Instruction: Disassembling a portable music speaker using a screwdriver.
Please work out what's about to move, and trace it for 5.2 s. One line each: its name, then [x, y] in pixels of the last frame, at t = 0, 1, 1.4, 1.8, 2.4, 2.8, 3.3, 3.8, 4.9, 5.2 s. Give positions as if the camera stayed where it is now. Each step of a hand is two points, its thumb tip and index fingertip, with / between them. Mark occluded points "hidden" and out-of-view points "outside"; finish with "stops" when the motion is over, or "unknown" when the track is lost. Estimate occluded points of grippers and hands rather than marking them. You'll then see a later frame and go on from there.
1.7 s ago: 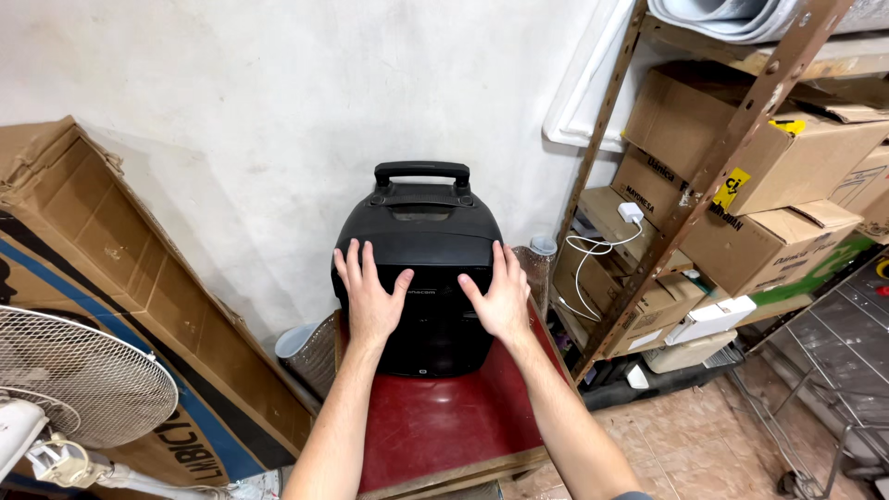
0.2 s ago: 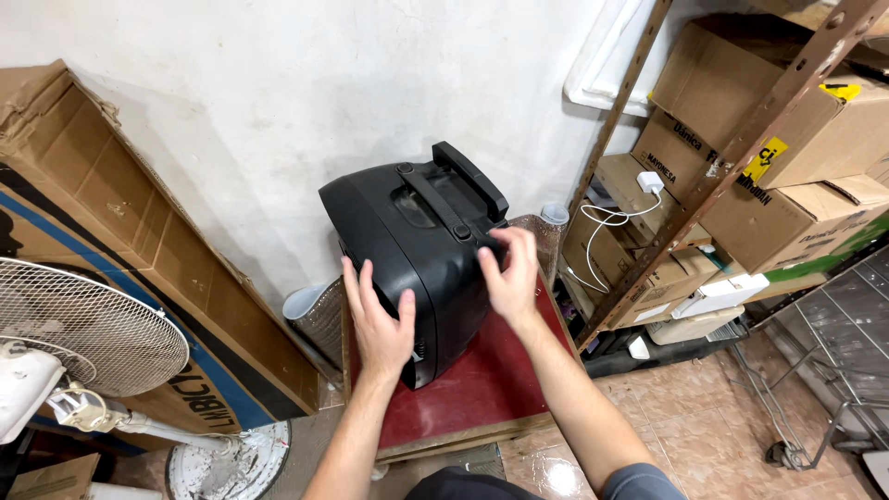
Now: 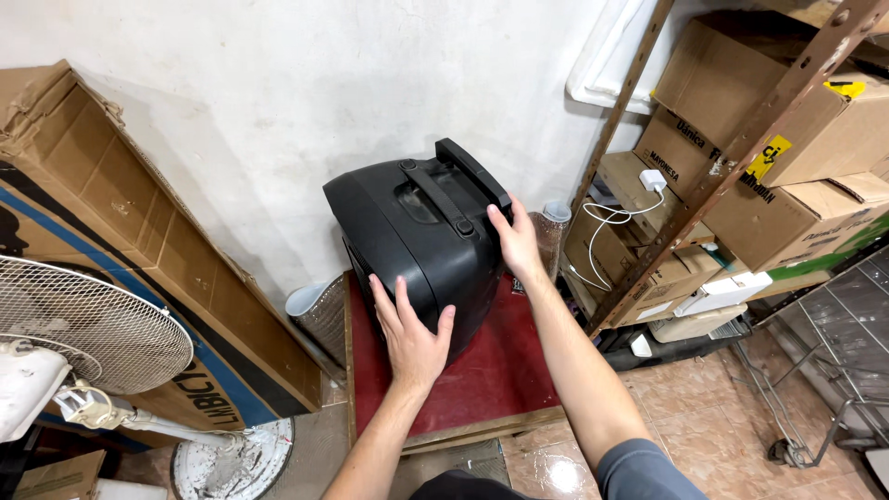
black portable speaker: [417, 253] [426, 250] [425, 238] [415, 235] [421, 235] [428, 234] [429, 234] [438, 226] [473, 252] [461, 245]
left hand: [448, 305]/[399, 275] [437, 299]/[404, 273] [475, 307]/[432, 274] [419, 281]/[385, 256] [399, 271]/[367, 245] [405, 264]/[373, 238] [407, 267]/[374, 242] [463, 293]/[453, 265] [453, 286]/[430, 265] [458, 284]/[434, 265]
right hand: [491, 207]/[510, 185] [507, 263]/[510, 250] [501, 244]/[525, 218] [477, 259]/[508, 236] [474, 245]/[491, 219] [481, 241]/[500, 214] [487, 253]/[509, 220] [511, 355]/[507, 343] [571, 385]/[571, 381] [568, 374]/[567, 371]

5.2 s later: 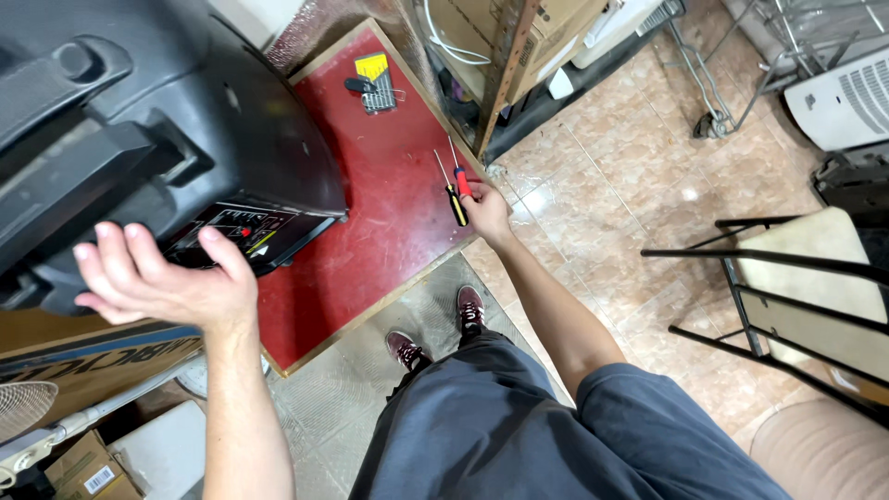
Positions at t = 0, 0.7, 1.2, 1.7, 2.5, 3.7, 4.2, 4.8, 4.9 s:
black portable speaker: [160, 160] outside outside stops
red and blue screwdriver: [461, 178] [310, 234] [293, 239] [290, 230] [286, 230] [283, 239] [288, 234] [286, 230] [290, 236]
left hand: [200, 232]/[131, 229] [216, 231]/[143, 212] [248, 202]/[256, 185] [249, 190]/[255, 173] [242, 193]/[251, 177] [259, 217]/[266, 191] [280, 209]/[279, 182] [280, 207]/[278, 181] [273, 211]/[270, 181]
right hand: [462, 196]/[462, 189] [341, 259]/[324, 244] [314, 272]/[304, 253] [303, 271]/[295, 247] [305, 260]/[293, 243] [297, 286]/[303, 251] [299, 288]/[284, 273] [301, 288]/[290, 276] [301, 289]/[300, 258]

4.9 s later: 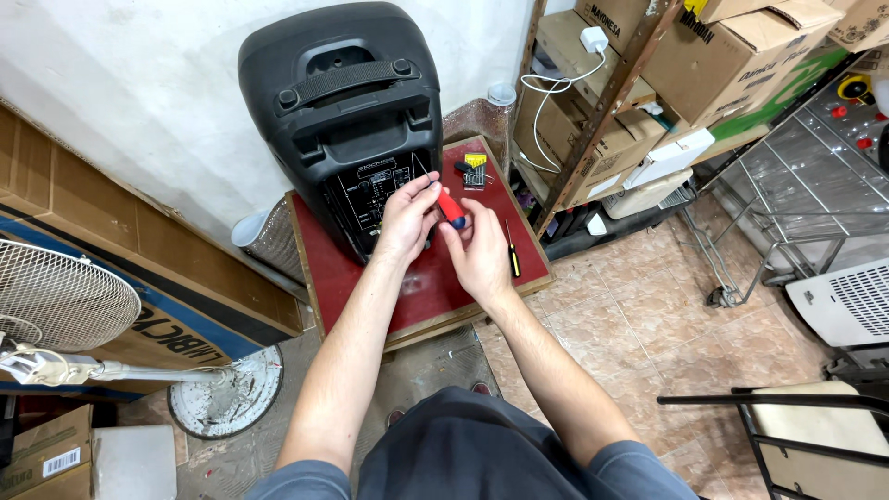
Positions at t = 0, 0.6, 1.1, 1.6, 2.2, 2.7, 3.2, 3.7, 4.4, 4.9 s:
left hand: [440, 183]/[437, 172] [440, 187]/[436, 176] [442, 187]/[438, 177] [437, 185]/[434, 172] [433, 186]/[427, 163] [444, 186]/[433, 168] [442, 188]/[433, 172] [445, 188]/[435, 173] [423, 172]/[426, 167] [415, 154]/[417, 158]
right hand: [446, 227]/[458, 203] [452, 229]/[443, 217] [446, 228]/[445, 216] [440, 224]/[456, 206] [442, 227]/[453, 215] [443, 233]/[463, 188] [451, 232]/[443, 208] [458, 235]/[446, 209] [454, 225]/[453, 201] [458, 232]/[455, 210]

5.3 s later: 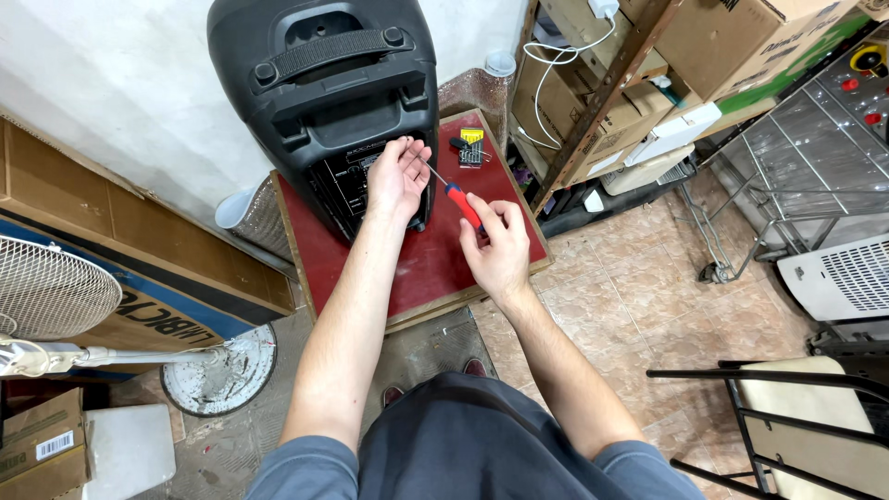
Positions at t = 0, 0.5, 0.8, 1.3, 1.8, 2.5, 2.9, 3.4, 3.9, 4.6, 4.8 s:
red and blue screwdriver: [456, 194] [460, 200] [455, 211] [438, 227] [437, 231] [435, 228] [434, 227] [434, 223] [437, 207] [443, 220] [444, 225]
left hand: [408, 136]/[413, 139] [409, 151]/[412, 149] [406, 186]/[407, 176] [417, 190]/[425, 186] [419, 195]/[428, 190] [421, 191]/[427, 188] [422, 191]/[429, 189] [419, 188]/[427, 199] [438, 195]/[441, 206] [433, 199]/[441, 203] [443, 202]/[442, 209]
right hand: [464, 219]/[467, 195] [469, 221]/[475, 199] [466, 227]/[471, 209] [438, 245]/[451, 228] [433, 248]/[444, 234] [437, 241]/[440, 237] [435, 240]/[435, 237] [426, 240]/[437, 222] [444, 234]/[437, 213] [441, 237]/[450, 219] [442, 239]/[448, 220]

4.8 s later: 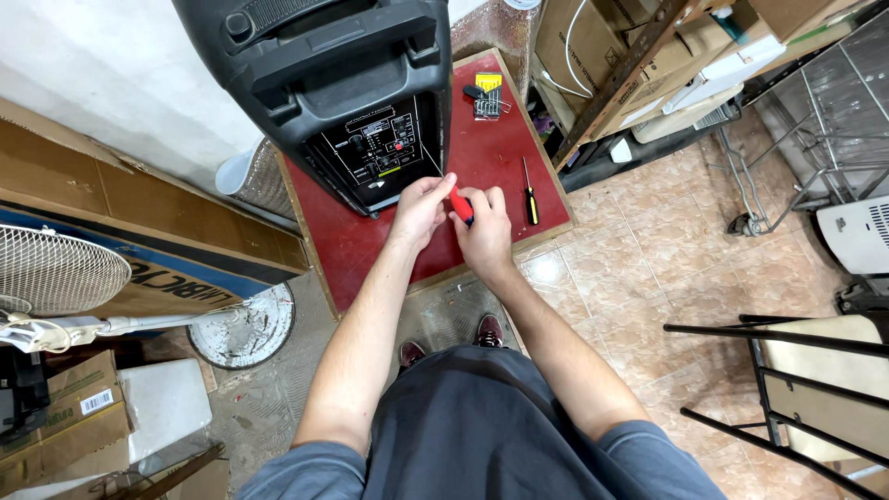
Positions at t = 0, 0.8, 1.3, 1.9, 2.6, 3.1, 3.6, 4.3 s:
right hand: [454, 215]/[460, 194] [445, 222]/[463, 199] [447, 222]/[462, 212] [449, 222]/[465, 209] [449, 224]/[455, 214] [470, 209]/[459, 205] [452, 221]/[471, 191] [473, 220]/[463, 194]

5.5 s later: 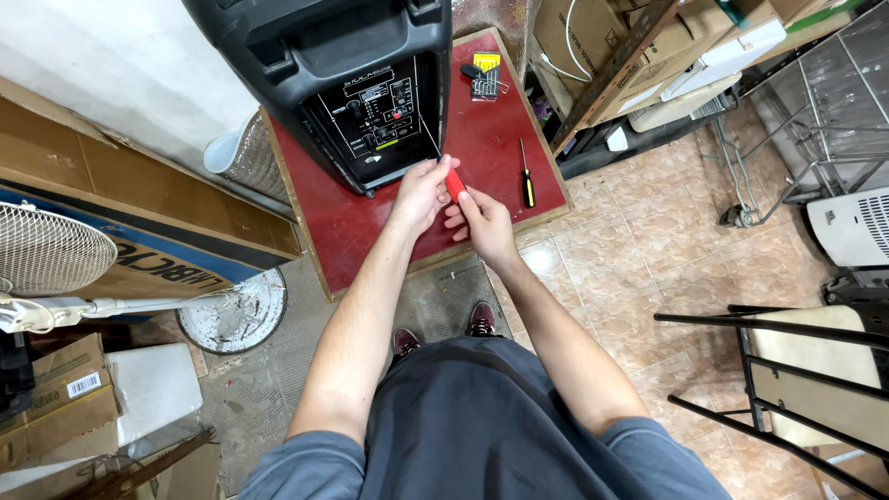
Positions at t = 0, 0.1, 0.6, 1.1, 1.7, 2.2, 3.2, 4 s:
left hand: [452, 154]/[457, 163] [451, 155]/[457, 162] [450, 157]/[455, 166] [456, 162]/[455, 175] [421, 134]/[428, 138] [419, 124]/[428, 132] [430, 152]/[433, 150] [428, 153]/[433, 153]
right hand: [460, 191]/[458, 180] [456, 195]/[460, 186] [459, 192]/[461, 184] [450, 207]/[467, 187] [458, 192]/[463, 178] [460, 200]/[466, 174] [450, 202]/[452, 197] [455, 193]/[446, 195]

